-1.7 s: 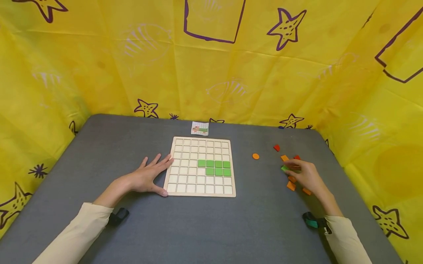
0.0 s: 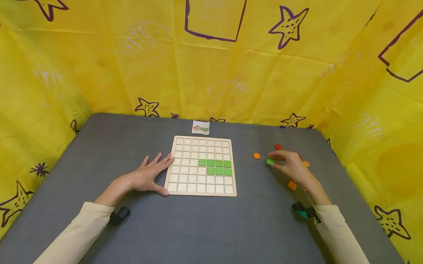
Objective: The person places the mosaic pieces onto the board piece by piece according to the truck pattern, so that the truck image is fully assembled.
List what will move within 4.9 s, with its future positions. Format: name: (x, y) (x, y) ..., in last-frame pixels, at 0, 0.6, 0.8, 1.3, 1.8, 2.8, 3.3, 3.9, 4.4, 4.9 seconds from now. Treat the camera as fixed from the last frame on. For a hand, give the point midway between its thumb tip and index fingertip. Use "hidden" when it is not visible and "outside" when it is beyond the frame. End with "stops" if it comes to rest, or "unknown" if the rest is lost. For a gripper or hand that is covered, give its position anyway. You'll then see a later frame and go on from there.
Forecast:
green square tile: (270, 161) (254, 161) (250, 161) (240, 164) (229, 166) (211, 168) (202, 171) stops
right hand: (269, 162) (252, 162) (247, 162) (237, 164) (225, 167) (206, 170) (197, 173) (196, 172) (199, 169) (215, 164)

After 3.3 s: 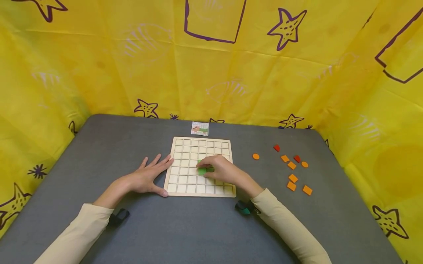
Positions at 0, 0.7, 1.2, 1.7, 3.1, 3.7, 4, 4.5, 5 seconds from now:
right hand: (197, 174) (196, 173) (199, 170) (215, 165) (263, 167) (278, 175) (284, 177) (291, 178) (286, 176)

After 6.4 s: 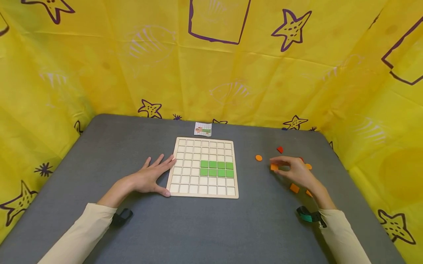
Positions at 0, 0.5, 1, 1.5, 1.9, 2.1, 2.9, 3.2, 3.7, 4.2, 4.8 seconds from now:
orange square tile: (274, 168) (265, 164) (255, 164) (247, 164) (240, 162) (236, 161) (218, 162) (212, 161) (202, 162) (195, 163) (196, 164)
right hand: (271, 168) (262, 165) (252, 164) (243, 165) (236, 163) (232, 162) (214, 163) (206, 162) (196, 163) (189, 165) (195, 163)

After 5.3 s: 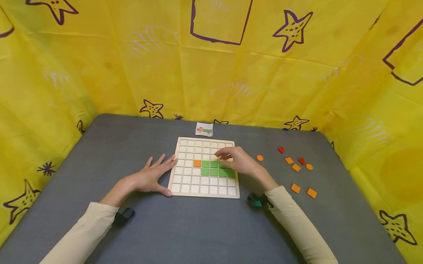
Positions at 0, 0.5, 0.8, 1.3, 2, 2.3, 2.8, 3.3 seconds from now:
right hand: (215, 161) (231, 162) (240, 161) (258, 162) (269, 168) (277, 173) (288, 180) (292, 187)

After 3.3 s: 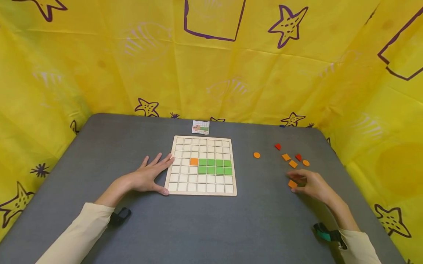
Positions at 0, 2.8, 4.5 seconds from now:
orange square tile: (292, 184) (250, 164) (220, 157)
right hand: (288, 184) (248, 162) (216, 158)

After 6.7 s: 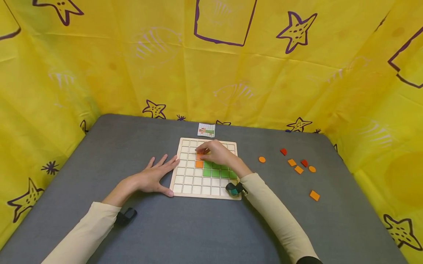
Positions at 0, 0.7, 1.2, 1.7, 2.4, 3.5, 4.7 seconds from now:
right hand: (194, 156) (213, 149) (229, 147) (251, 142) (268, 144) (280, 147) (280, 149)

